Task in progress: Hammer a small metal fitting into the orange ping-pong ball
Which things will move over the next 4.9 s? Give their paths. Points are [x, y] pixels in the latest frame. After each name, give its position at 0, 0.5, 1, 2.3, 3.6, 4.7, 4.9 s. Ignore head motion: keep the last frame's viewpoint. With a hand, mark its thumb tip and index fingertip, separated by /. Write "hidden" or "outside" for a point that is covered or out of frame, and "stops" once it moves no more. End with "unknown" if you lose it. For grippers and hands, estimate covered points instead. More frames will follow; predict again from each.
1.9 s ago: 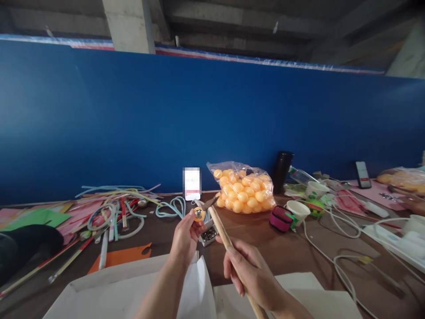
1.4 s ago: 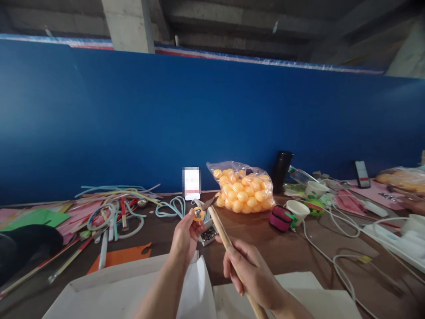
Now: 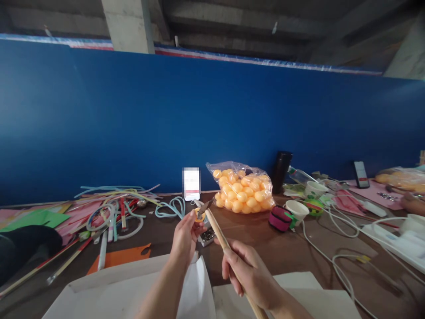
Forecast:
wooden-handled hammer: [224, 245] [238, 244] [239, 247] hidden [247, 268] stops
right hand: [225, 245]/[215, 244] [233, 236]/[230, 244] [239, 251]/[237, 242] [207, 233]/[206, 237] [223, 221]/[221, 220] [222, 218]/[220, 216] [223, 216]/[220, 215]

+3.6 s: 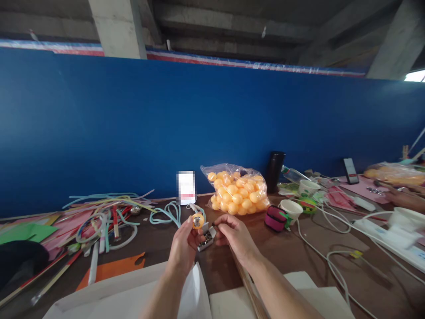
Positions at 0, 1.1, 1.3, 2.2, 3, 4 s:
left hand: [194, 218]/[198, 217] [194, 217]/[199, 218] [194, 217]/[199, 218] [195, 217]/[200, 219] [196, 217]/[201, 218] [202, 220]/[209, 221]

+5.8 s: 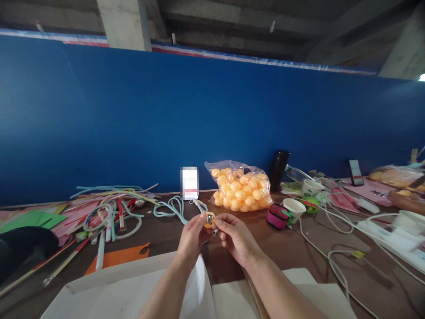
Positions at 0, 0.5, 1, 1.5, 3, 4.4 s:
wooden-handled hammer: [245, 271] [245, 271] [245, 271] [245, 271] [233, 233] [224, 238]
orange ping-pong ball with metal studs: [209, 220] [210, 220] [210, 220] [210, 221] [200, 215] [197, 215]
small metal tack: [212, 220] [213, 220] [213, 221] [212, 222] [200, 214] [197, 212]
left hand: [206, 213]/[212, 220] [207, 213]/[212, 221] [207, 214]/[213, 221] [208, 215]/[214, 223] [196, 210]/[198, 214] [196, 210]/[197, 214]
right hand: [216, 221]/[216, 222] [216, 221]/[216, 222] [217, 221]/[218, 224] [216, 221]/[218, 226] [229, 232]/[223, 232] [223, 242]/[223, 255]

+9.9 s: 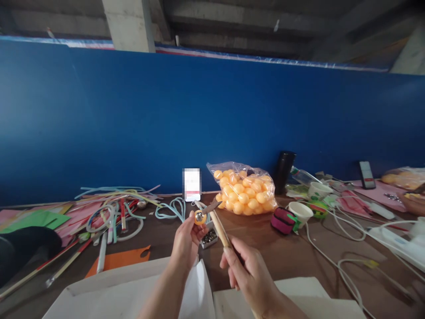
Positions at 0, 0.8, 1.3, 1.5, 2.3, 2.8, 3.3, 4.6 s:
right hand: [225, 247]/[222, 258] [226, 247]/[223, 258] [228, 245]/[226, 259] [227, 247]/[226, 260] [224, 253]/[223, 264] [223, 254]/[217, 245] [224, 252]/[218, 249] [224, 252]/[218, 244]

